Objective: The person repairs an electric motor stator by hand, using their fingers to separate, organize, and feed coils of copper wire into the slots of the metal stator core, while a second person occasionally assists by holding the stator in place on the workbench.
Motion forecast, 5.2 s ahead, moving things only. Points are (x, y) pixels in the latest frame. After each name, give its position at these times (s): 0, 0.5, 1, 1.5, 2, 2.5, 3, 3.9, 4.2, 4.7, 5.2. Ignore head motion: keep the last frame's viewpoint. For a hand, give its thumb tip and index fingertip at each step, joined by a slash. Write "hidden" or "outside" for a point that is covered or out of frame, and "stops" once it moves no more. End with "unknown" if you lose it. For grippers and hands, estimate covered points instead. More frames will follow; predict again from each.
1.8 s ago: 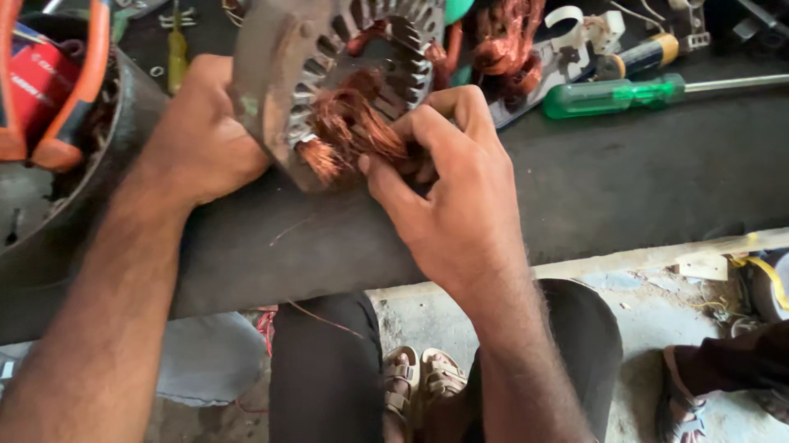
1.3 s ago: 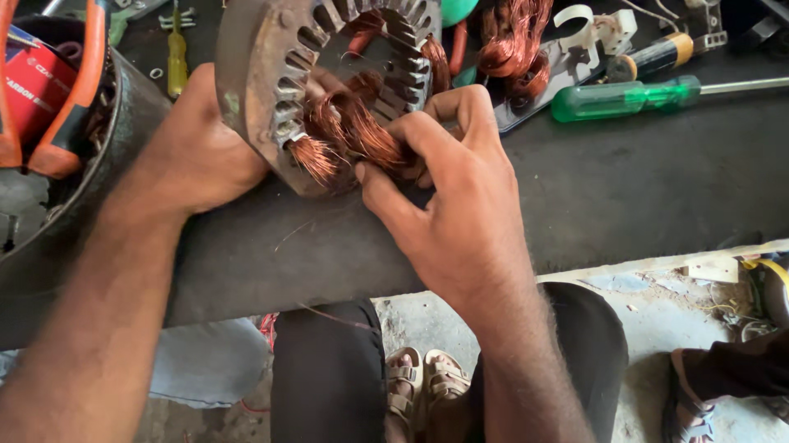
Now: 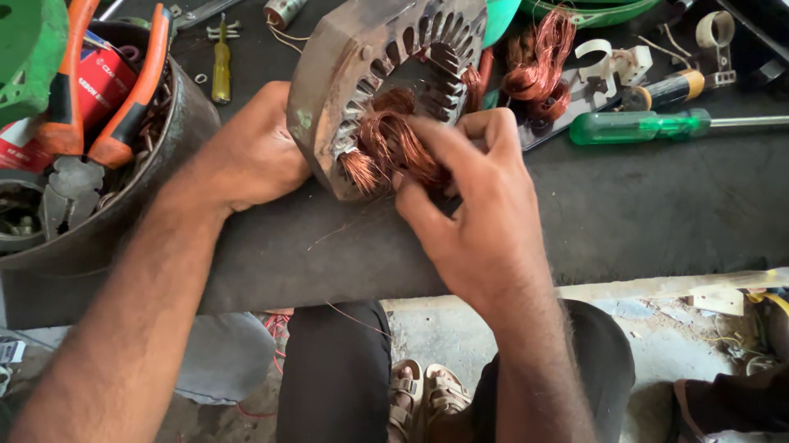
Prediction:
slotted metal stator core: (385, 84) (391, 87) (400, 82) (409, 81) (406, 87) (411, 88) (411, 96) (403, 88) (397, 84) (393, 81) (402, 79)
copper wire coil: (407, 145) (407, 149) (412, 150) (424, 153) (415, 157) (423, 156) (414, 156) (421, 147) (413, 144) (409, 139) (419, 141)
left hand: (350, 148)/(367, 133) (339, 149)/(355, 132) (339, 153)/(359, 135) (347, 149)/(336, 110) (340, 152)/(338, 120) (351, 150)/(350, 114) (345, 158)/(365, 129) (352, 152)/(384, 108) (358, 144)/(365, 110) (371, 149)/(388, 132) (371, 154)/(391, 122)
right hand: (409, 186)/(421, 128) (414, 189)/(430, 165) (413, 192)/(427, 145) (408, 195)/(440, 152) (413, 203)/(426, 138) (406, 195)/(435, 133) (403, 197)/(430, 128) (426, 183)/(440, 161) (430, 183)/(437, 155) (418, 169)/(434, 141) (418, 187)/(435, 152)

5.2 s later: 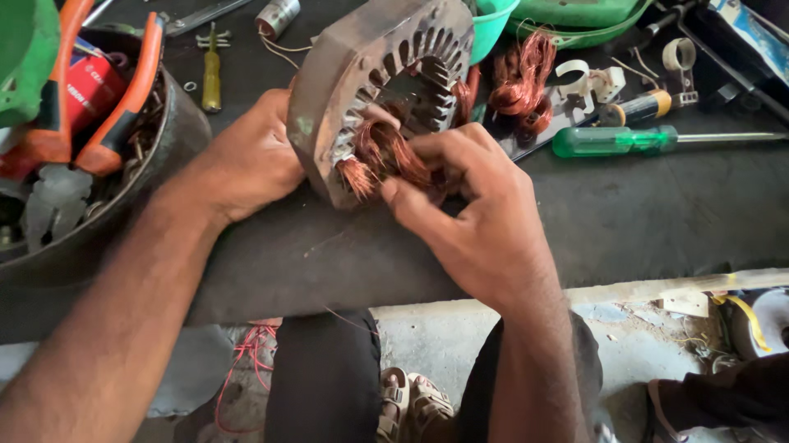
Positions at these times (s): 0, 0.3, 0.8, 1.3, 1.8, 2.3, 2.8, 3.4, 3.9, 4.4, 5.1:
slotted metal stator core: (380, 94) (383, 96) (379, 102) (368, 105) (372, 104) (366, 103) (360, 110) (371, 108) (376, 108) (371, 105) (382, 106)
copper wire coil: (394, 151) (396, 147) (389, 150) (380, 154) (382, 158) (385, 157) (373, 158) (381, 156) (388, 159) stops
left hand: (350, 163)/(369, 134) (350, 167)/(366, 140) (350, 156)/(354, 143) (340, 160)/(352, 142) (334, 158)/(350, 128) (337, 158)/(353, 138) (331, 163)/(341, 140) (300, 166)/(295, 145) (305, 171)/(334, 134) (324, 161)/(329, 167) (326, 164)/(352, 133)
right hand: (394, 195)/(410, 162) (402, 156)/(424, 144) (394, 172)/(410, 159) (394, 184)/(406, 164) (387, 201)/(402, 164) (389, 192)/(411, 158) (391, 197)/(404, 169) (389, 192)/(407, 168) (397, 192)/(413, 176) (385, 199)/(399, 159) (390, 193)/(410, 174)

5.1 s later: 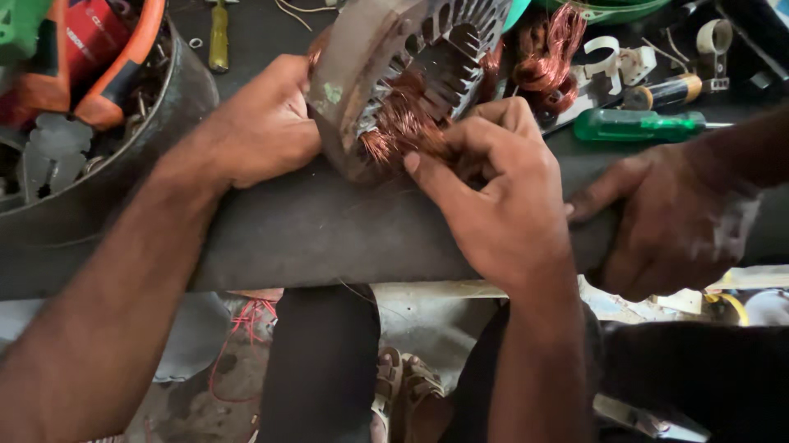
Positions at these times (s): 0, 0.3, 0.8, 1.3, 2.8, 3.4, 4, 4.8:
copper wire coil: (412, 123) (410, 125) (406, 132) (413, 134) (408, 137) (406, 132) (420, 137) (416, 131)
left hand: (342, 128)/(372, 95) (349, 131)/(365, 117) (351, 135)/(374, 107) (330, 140)/(374, 112) (353, 134)/(371, 101) (370, 121)/(376, 108) (325, 142)/(367, 118) (328, 134)/(365, 88)
right hand: (412, 162)/(433, 143) (411, 165)/(437, 157) (412, 167)/(430, 152) (422, 175)/(441, 149) (411, 176)/(431, 149) (420, 171)/(440, 150) (419, 159)/(432, 133) (408, 133)/(424, 124)

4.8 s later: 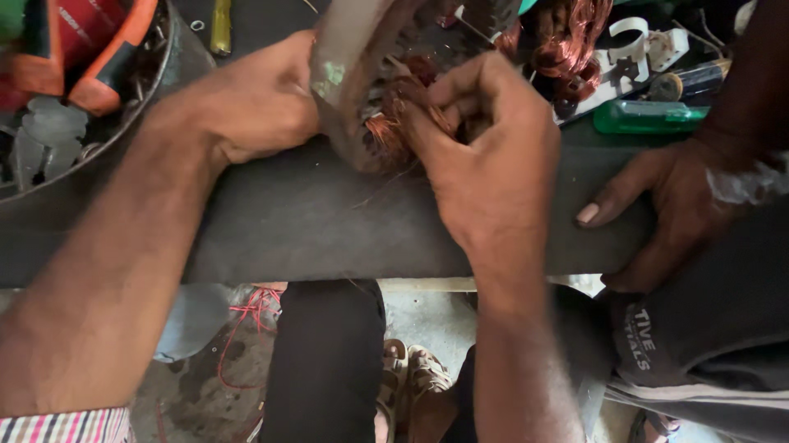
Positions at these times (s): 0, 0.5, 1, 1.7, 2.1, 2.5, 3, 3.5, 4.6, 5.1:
slotted metal stator core: (412, 52) (407, 59) (385, 51) (400, 50) (406, 55) (405, 55) (416, 52) (418, 51) (436, 43) (429, 53)
copper wire coil: (419, 108) (416, 112) (415, 105) (419, 114) (421, 113) (418, 115) (428, 115) (428, 114) (442, 120) (438, 131)
left hand: (327, 112)/(366, 63) (321, 125)/(345, 116) (323, 101)/(324, 68) (333, 105)/(327, 80) (343, 120)/(346, 120) (321, 119)/(350, 111) (349, 115)/(335, 69) (352, 111)/(337, 63) (361, 110)/(349, 62) (354, 111)/(340, 72)
right hand: (411, 111)/(428, 101) (408, 111)/(440, 99) (420, 152)/(442, 128) (417, 158)/(430, 115) (410, 152)/(439, 118) (412, 153)/(427, 115) (411, 154)/(437, 117) (391, 159)/(428, 90) (416, 157)/(443, 131) (411, 151)/(439, 121)

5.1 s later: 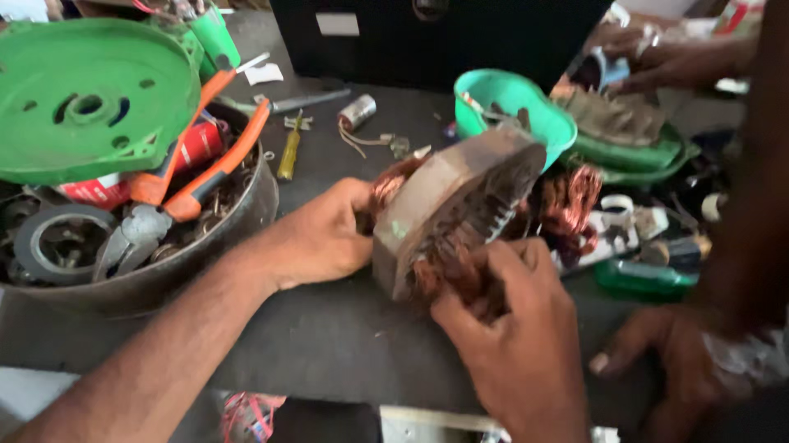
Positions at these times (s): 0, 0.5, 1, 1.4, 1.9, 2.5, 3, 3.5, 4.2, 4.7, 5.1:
copper wire coil: (460, 267) (460, 265) (462, 250) (461, 263) (467, 271) (459, 265) (467, 258) (471, 266) stops
right hand: (441, 286)/(465, 265) (441, 293)/(468, 269) (453, 292)/(473, 273) (451, 285)/(465, 256) (444, 295)/(472, 267) (443, 309)/(468, 262) (444, 297)/(464, 229) (591, 341)/(611, 374) (619, 340)/(632, 414) (622, 359)/(639, 431) (463, 335)/(486, 250)

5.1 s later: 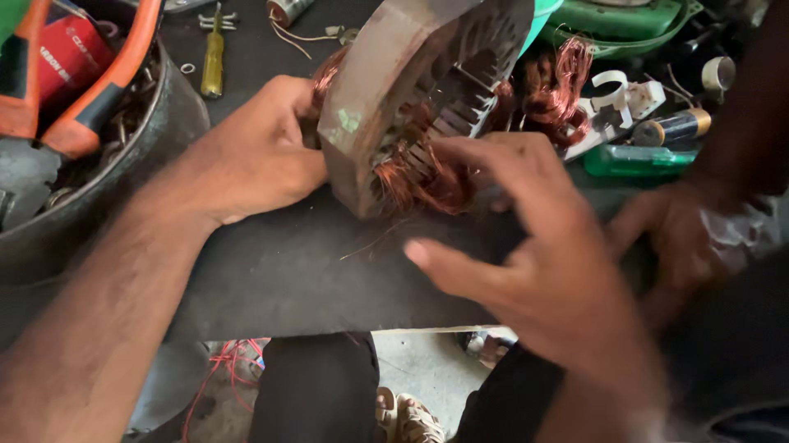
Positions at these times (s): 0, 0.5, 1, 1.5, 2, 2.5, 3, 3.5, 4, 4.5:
slotted metal stator core: (422, 92) (421, 94) (415, 94) (417, 96) (418, 95) (415, 97) (413, 92) (406, 103) stops
copper wire coil: (441, 180) (433, 171) (426, 165) (427, 170) (431, 162) (422, 165) (418, 174) (408, 169) (417, 173) (423, 169)
left hand: (337, 162)/(327, 119) (353, 171)/(369, 140) (343, 161)/(356, 115) (341, 172)/(383, 152) (346, 178)/(381, 162) (345, 187)/(395, 172) (351, 171)/(357, 165) (329, 171)/(343, 146) (333, 179)/(374, 172) (324, 168)/(326, 133)
right hand: (431, 249)/(453, 143) (425, 207)/(443, 172) (425, 199)/(446, 174) (423, 179)/(439, 165) (419, 179)/(450, 146) (419, 183)/(423, 160) (417, 186)/(432, 171) (420, 186)/(441, 184) (423, 197)/(438, 179) (420, 198)/(436, 192)

